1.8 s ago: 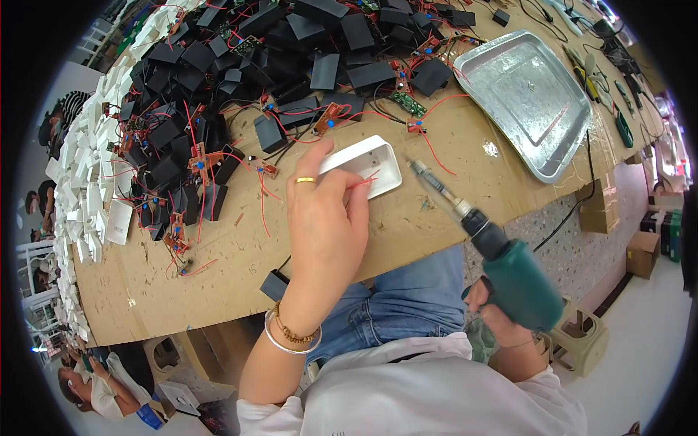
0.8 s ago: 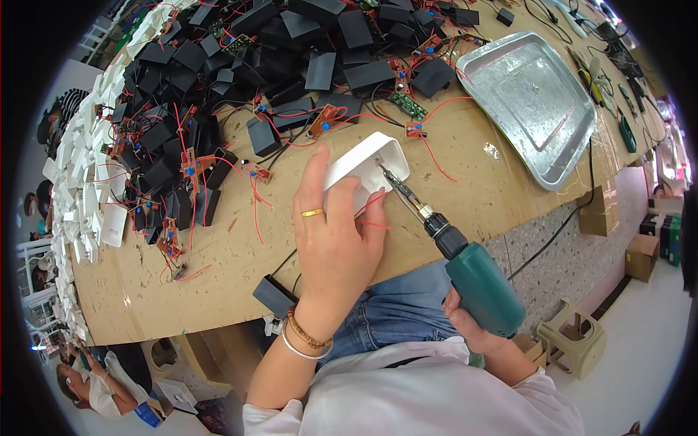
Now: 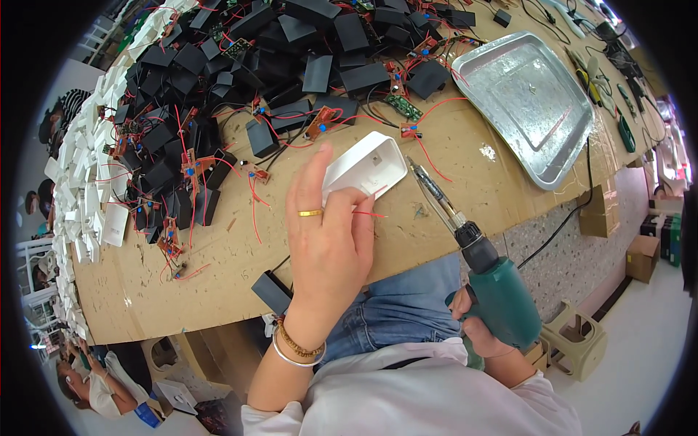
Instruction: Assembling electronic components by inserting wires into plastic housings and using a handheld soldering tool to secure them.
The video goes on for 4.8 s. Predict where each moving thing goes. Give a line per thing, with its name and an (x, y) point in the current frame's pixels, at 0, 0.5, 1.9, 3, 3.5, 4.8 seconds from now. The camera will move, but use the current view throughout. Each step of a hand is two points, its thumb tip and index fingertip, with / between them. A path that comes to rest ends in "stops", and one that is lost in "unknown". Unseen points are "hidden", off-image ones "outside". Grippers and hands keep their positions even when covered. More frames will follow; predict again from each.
green soldering gun: (497, 290) (497, 288) (480, 261) (483, 263) (484, 261) (489, 275)
white plastic housing: (366, 170) (376, 163) (380, 166) stops
black battery with wired circuit board: (273, 293) (284, 284) stops
left hand: (363, 203)/(356, 202) (376, 189)/(370, 185) (373, 194)/(376, 189) (376, 196)/(378, 179) (377, 195)/(379, 176) (374, 194)/(378, 187)
right hand: (456, 319)/(462, 303) (459, 317)/(463, 304) (454, 297)/(456, 272) (454, 305)/(459, 270) (455, 303)/(457, 267) (456, 308)/(459, 299)

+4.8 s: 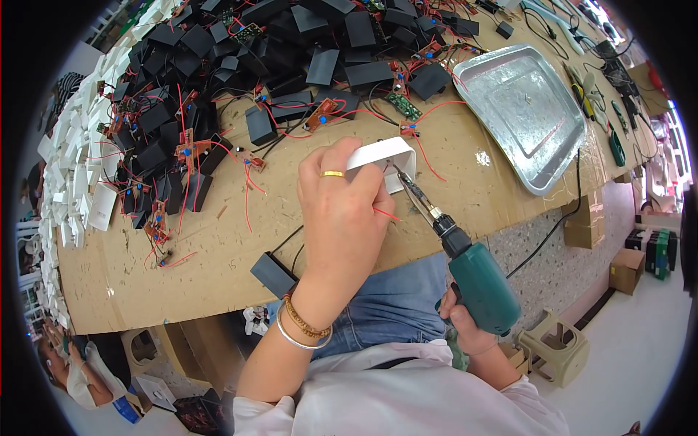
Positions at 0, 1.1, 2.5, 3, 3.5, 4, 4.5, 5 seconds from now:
green soldering gun: (478, 276) (470, 264) (503, 294) (503, 288) (502, 287) (496, 289) (486, 286) (461, 253)
white plastic housing: (378, 163) (378, 164) (368, 167) (390, 152) (397, 151) (402, 147) stops
black battery with wired circuit board: (274, 276) (273, 276) (259, 269) (279, 258) (289, 260) (294, 257) stops
left hand: (368, 189)/(374, 182) (371, 189)/(372, 178) (362, 190)/(350, 183) (382, 164)/(375, 157) (385, 168)/(383, 151) (396, 157)/(391, 153) (394, 154)/(387, 150) (394, 157)/(388, 144)
right hand: (444, 307)/(447, 299) (440, 303)/(442, 277) (472, 331)/(468, 281) (471, 319)/(462, 300) (470, 316)/(462, 299) (458, 314)/(461, 298) (447, 314)/(455, 291) (431, 290)/(445, 258)

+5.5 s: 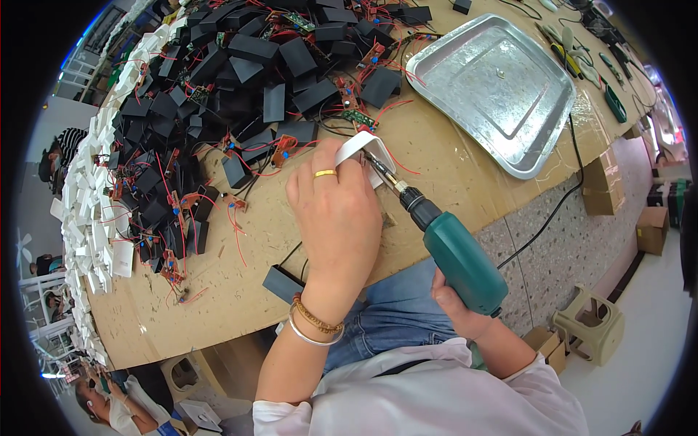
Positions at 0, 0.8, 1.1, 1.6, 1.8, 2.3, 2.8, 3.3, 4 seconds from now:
green soldering gun: (456, 249) (453, 240) (454, 242) (458, 239) (458, 237) (461, 234) (460, 233) (484, 256) (525, 122)
left hand: (361, 171)/(352, 159) (361, 167)/(354, 161) (360, 168)/(353, 158) (359, 171)/(352, 159) (360, 170)/(351, 159) (358, 170)/(351, 164) (360, 170)/(351, 162) (358, 173)/(352, 163) (371, 183)/(352, 167)
right hand: (425, 292)/(438, 259) (430, 284)/(440, 252) (431, 284)/(442, 252) (436, 280)/(446, 249) (436, 279)/(445, 250) (442, 275)/(445, 252) (442, 275)/(445, 253) (459, 291)/(464, 271) (528, 170)/(551, 138)

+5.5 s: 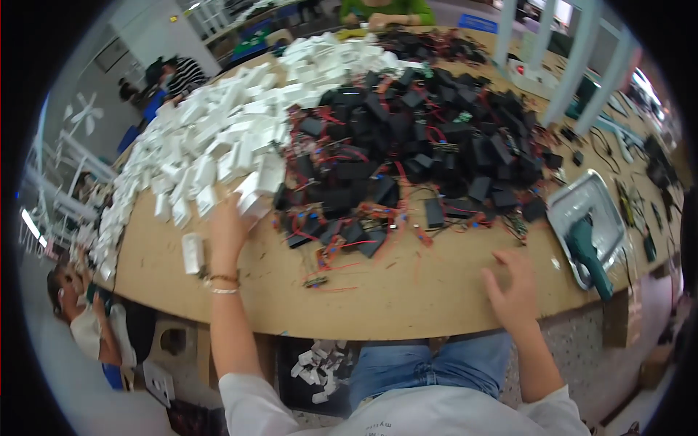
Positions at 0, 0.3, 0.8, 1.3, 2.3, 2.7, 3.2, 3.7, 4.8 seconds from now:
green soldering gun: (583, 242) (583, 242) (583, 242) (583, 242) (583, 242) (583, 242) (583, 242) (583, 242) (608, 288)
white plastic housing: (251, 204) (273, 232) (437, 288) (427, 279) (462, 256) (462, 256) (473, 259) (488, 262) (491, 255)
black battery with wired circuit board: hidden (464, 209) (430, 186) (534, 248) (501, 347) (498, 346) (395, 303) (407, 304) (409, 299)
left hand: (250, 218)/(239, 201) (280, 227)/(278, 219) (447, 295)/(429, 259) (413, 288)/(422, 259) (512, 327)/(502, 345) (508, 326)/(507, 331) (469, 281)/(465, 276) (484, 269)/(476, 268) (486, 263)/(483, 260)
right hand: (494, 272)/(502, 253) (469, 225)/(474, 202) (479, 130)/(455, 148) (596, 197)/(587, 202) (581, 280)/(563, 262) (524, 278)/(513, 264) (488, 258)/(492, 240) (500, 283)/(504, 248) (579, 308)/(592, 291)

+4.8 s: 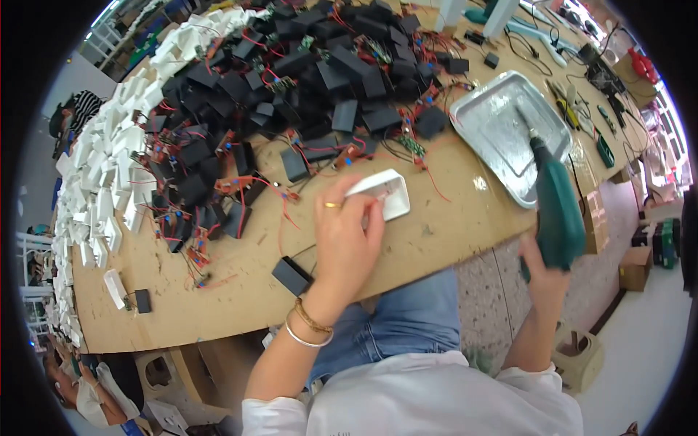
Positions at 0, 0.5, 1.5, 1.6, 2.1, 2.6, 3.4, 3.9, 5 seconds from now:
green soldering gun: (556, 207) (472, 297) (465, 277) (466, 276) (467, 274) (465, 274) (466, 272) (468, 271) (504, 300)
left hand: (376, 206)/(371, 203) (376, 211)/(368, 213) (378, 212)/(373, 210) (378, 212)/(373, 210) (378, 214)/(376, 211) (378, 217)/(376, 212) (381, 221)/(377, 215) (381, 217)/(379, 212) (389, 220)/(380, 209)
right hand: (523, 236)/(536, 212) (445, 325)/(454, 303) (441, 315)/(448, 300) (442, 315)/(448, 302) (444, 312)/(448, 307) (442, 313)/(446, 309) (449, 313)/(452, 308) (452, 313)/(452, 292) (485, 349)/(478, 288)

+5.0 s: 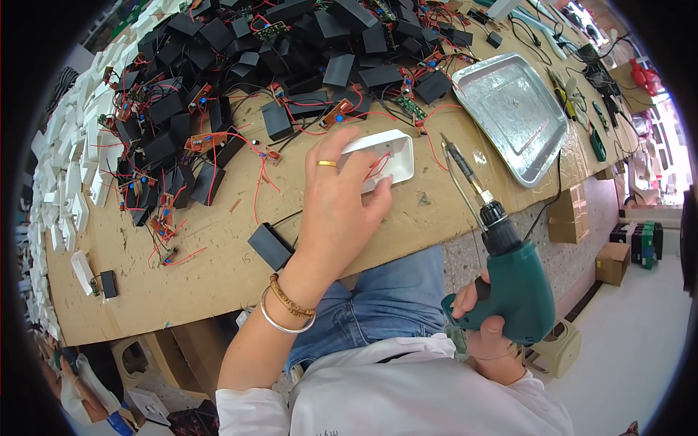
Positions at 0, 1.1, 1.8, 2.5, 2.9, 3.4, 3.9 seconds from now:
green soldering gun: (515, 279) (476, 243) (485, 251) (506, 274) (486, 275) (483, 269) (478, 263)
right hand: (492, 333)/(477, 264) (460, 286)/(451, 269) (470, 295)/(456, 255) (491, 327)/(471, 264) (461, 319)/(454, 288) (451, 312)/(456, 273) (449, 305)/(450, 270)

